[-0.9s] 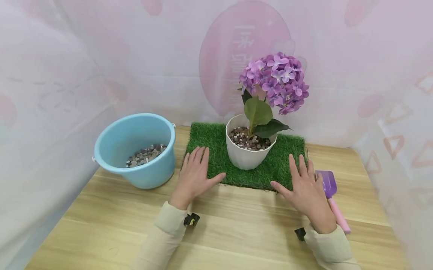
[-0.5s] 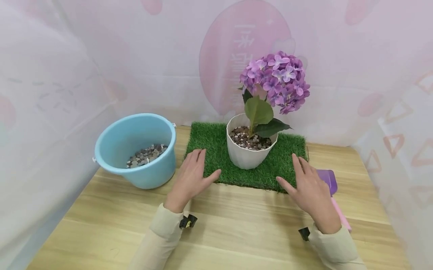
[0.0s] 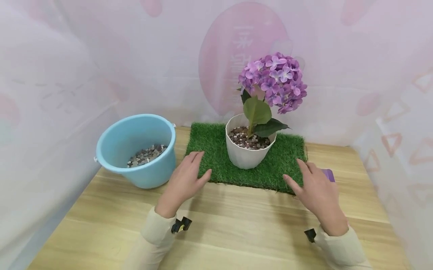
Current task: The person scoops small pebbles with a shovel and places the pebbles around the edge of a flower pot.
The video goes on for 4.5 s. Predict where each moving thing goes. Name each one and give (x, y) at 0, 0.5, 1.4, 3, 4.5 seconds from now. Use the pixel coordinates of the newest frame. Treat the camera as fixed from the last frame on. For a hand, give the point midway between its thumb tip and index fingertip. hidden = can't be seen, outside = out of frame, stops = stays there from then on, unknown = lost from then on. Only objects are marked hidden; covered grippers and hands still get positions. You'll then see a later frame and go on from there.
purple shovel with pink handle: (329, 177) (329, 177) (329, 177) (337, 202) (338, 198)
left hand: (202, 160) (189, 162) (126, 144) (102, 129) (104, 129)
right hand: (284, 167) (301, 174) (330, 193) (324, 207) (331, 201)

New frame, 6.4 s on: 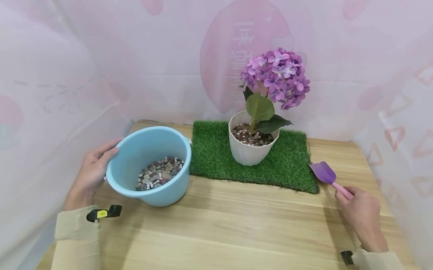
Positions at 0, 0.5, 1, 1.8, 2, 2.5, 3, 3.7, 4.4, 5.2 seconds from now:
light blue plastic bucket: (150, 165) (156, 172) (165, 177) (187, 180) (192, 180) (199, 177) (208, 177) (216, 179) stops
purple shovel with pink handle: (335, 184) (331, 182) (329, 178) (323, 174) (322, 172) (316, 165) (304, 159) (285, 155) (257, 155) (241, 163)
left hand: (117, 143) (120, 149) (128, 154) (147, 156) (151, 156) (158, 155) (166, 153) (175, 154) (180, 153) (179, 153)
right hand: (333, 190) (330, 187) (329, 184) (325, 179) (324, 178) (320, 171) (307, 163) (291, 158) (257, 159) (241, 167)

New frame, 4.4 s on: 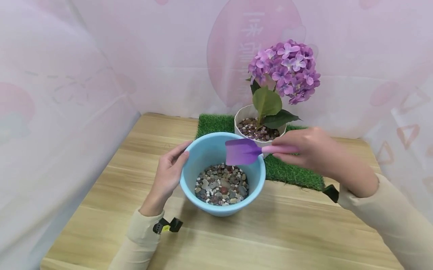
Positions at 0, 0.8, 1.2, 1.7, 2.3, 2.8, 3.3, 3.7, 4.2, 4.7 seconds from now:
purple shovel with pink handle: (263, 150) (246, 159) (243, 165) (242, 170) (234, 172) (226, 173) (224, 174) stops
right hand: (263, 154) (247, 162) (242, 167) (238, 171) (230, 173) (221, 174) stops

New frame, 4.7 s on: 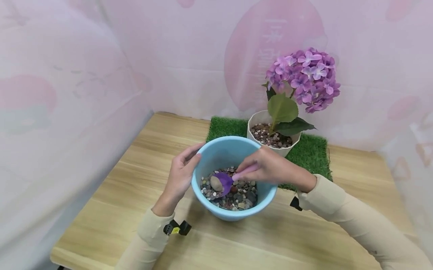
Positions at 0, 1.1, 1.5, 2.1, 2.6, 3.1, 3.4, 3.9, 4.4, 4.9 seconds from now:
purple shovel with pink handle: (235, 178) (240, 176) (242, 173) (254, 169) (266, 164) (277, 161) (283, 159) (294, 152) (297, 142) (287, 140)
scoop of pebbles with a large tan stone: (212, 185) (213, 180) (214, 177) (224, 169) (236, 162) (246, 158) (253, 154) (265, 143) (270, 135) (266, 133)
right hand: (231, 178) (241, 176) (245, 174) (258, 169) (270, 166) (282, 164) (288, 162) (300, 154) (299, 144) (286, 141)

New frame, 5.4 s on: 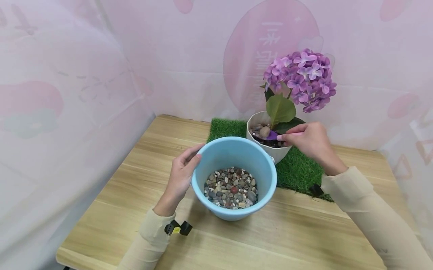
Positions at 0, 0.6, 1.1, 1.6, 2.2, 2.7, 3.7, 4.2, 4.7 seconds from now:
purple shovel with pink handle: (279, 138) (278, 129) (282, 125) (286, 127) (291, 131) (281, 140) (263, 161) (259, 165) (255, 167)
right hand: (275, 137) (274, 129) (278, 126) (283, 130) (288, 132) (281, 142) (258, 162) (256, 166) (251, 165)

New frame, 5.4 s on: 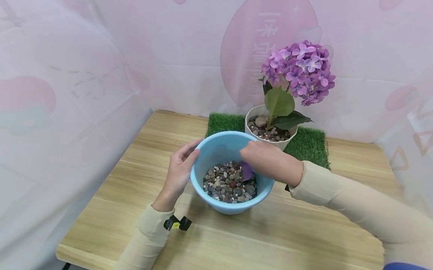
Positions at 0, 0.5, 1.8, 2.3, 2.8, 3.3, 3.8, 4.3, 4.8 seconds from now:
purple shovel with pink handle: (248, 169) (239, 166) (230, 173) (232, 172) (235, 168) (237, 165) (241, 163) (244, 162) (249, 161)
scoop of small mixed pebbles: hidden hidden (213, 179) (212, 178) (211, 175) (211, 170) (214, 167) (218, 165) (222, 163)
right hand: (242, 169) (237, 162) (224, 173) (228, 172) (234, 168) (238, 165) (243, 163) (248, 161) (253, 161)

